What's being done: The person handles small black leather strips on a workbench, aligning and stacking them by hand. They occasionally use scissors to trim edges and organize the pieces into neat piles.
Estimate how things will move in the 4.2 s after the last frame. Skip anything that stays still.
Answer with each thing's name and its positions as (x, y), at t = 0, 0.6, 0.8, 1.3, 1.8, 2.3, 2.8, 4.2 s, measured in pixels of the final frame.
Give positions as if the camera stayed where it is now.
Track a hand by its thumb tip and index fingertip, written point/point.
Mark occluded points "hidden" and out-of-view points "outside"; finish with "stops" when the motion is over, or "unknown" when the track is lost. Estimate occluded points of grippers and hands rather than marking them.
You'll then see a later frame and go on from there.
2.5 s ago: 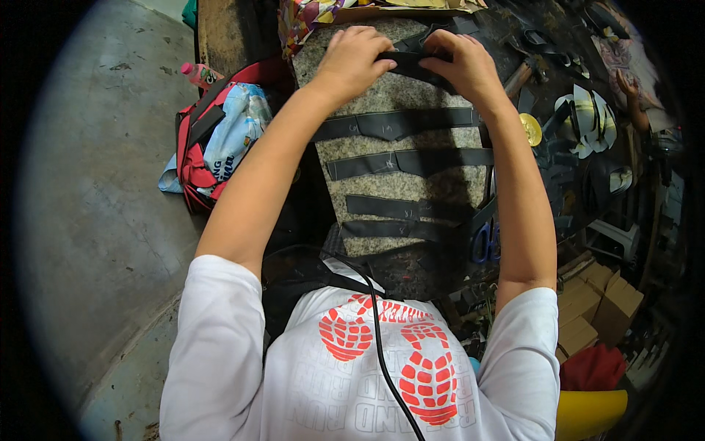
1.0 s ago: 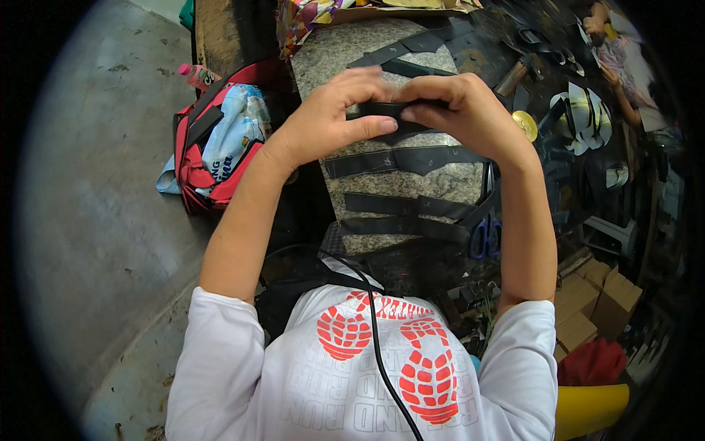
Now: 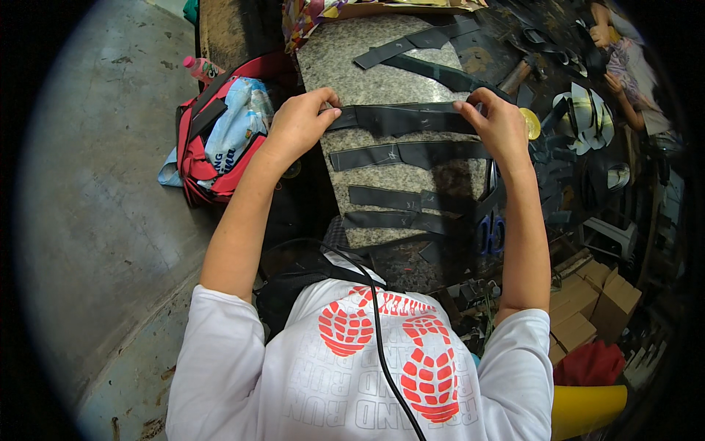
black leather strip: (397, 117) (426, 134) (449, 211) (411, 184) (408, 171) stops
black leather strip: (394, 129) (394, 129) (394, 129) (394, 129) (394, 129) (404, 110) (396, 111) (396, 111)
black leather strip: (438, 73) (438, 73) (438, 73) (438, 73) (438, 73) (438, 73) (438, 73) (413, 76)
left hand: (336, 112)/(330, 105) (380, 146)/(382, 137) (420, 218)/(427, 203) (374, 175)/(371, 169) (362, 165)/(357, 157) (370, 124)/(369, 95) (380, 68)/(383, 52) (397, 86)/(400, 77)
right hand: (456, 104)/(471, 104) (454, 242)/(457, 216) (441, 231)/(449, 193) (452, 181)/(455, 169) (452, 170)/(461, 164) (453, 119)/(453, 103) (440, 54)/(439, 41) (439, 81)/(441, 84)

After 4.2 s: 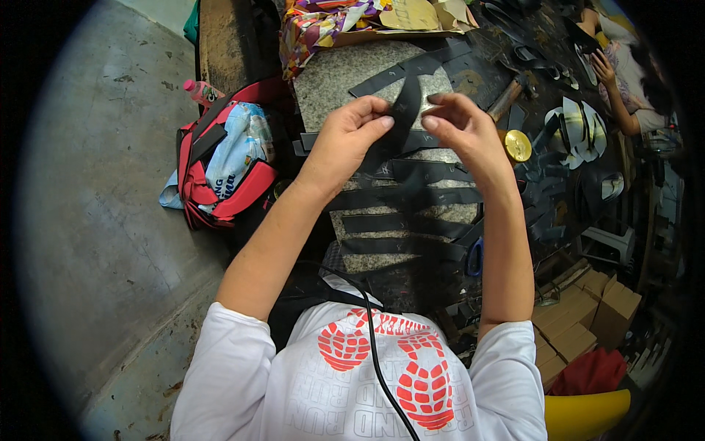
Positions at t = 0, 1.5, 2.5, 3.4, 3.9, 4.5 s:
black leather strip: (386, 141) (389, 140) (391, 114) (386, 103) (382, 67) (379, 74)
black leather strip: (382, 158) (382, 158) (382, 158) (382, 158) (382, 158) (383, 144)
black leather strip: (410, 67) (390, 63) (375, 77) stops
left hand: (390, 117)/(393, 107) (337, 80)/(338, 75) (352, 116)/(354, 104) (349, 124)/(357, 94) (356, 82)/(366, 52) (355, 145)/(356, 129)
right hand: (430, 111)/(432, 113) (447, 143)/(452, 134) (429, 111)/(432, 100) (418, 116)/(413, 90) (412, 75)/(412, 42) (429, 144)/(435, 127)

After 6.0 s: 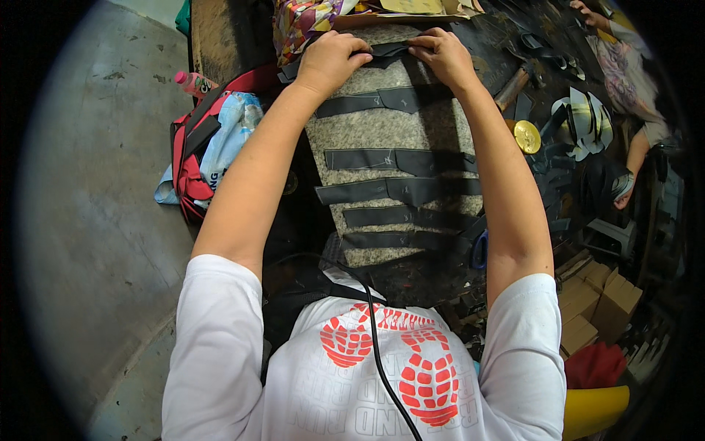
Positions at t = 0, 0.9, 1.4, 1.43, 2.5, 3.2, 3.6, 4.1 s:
black leather strip: (388, 50) (386, 47) (385, 53) (387, 53) (366, 49) stops
amber glue jar with gold lid: (523, 137) (523, 137) (523, 137) (523, 137) (488, 53) (494, 60) stops
left hand: (369, 59)/(365, 51) (369, 38)/(363, 36) (372, 71)/(364, 52) (373, 72)/(364, 51) (356, 135)/(360, 114) (351, 173)/(355, 150) (366, 191)/(373, 159) (416, 135)/(421, 99)
right hand: (411, 49)/(410, 39) (409, 42)/(415, 36) (408, 59)/(414, 33) (408, 59)/(414, 33) (481, 62)/(497, 28) (503, 173)/(507, 163) (446, 191)/(458, 159) (434, 188)/(438, 164)

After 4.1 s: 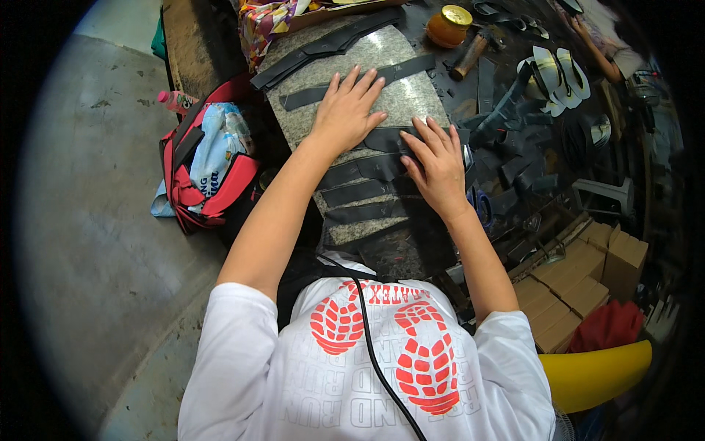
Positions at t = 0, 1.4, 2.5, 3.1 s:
left hand: (384, 112)/(383, 79) (328, 117)/(335, 100) (344, 112)/(360, 99) (357, 134)/(361, 116)
right hand: (408, 158)/(407, 134) (470, 149)/(469, 137) (459, 164)/(457, 148) (457, 161)/(456, 147)

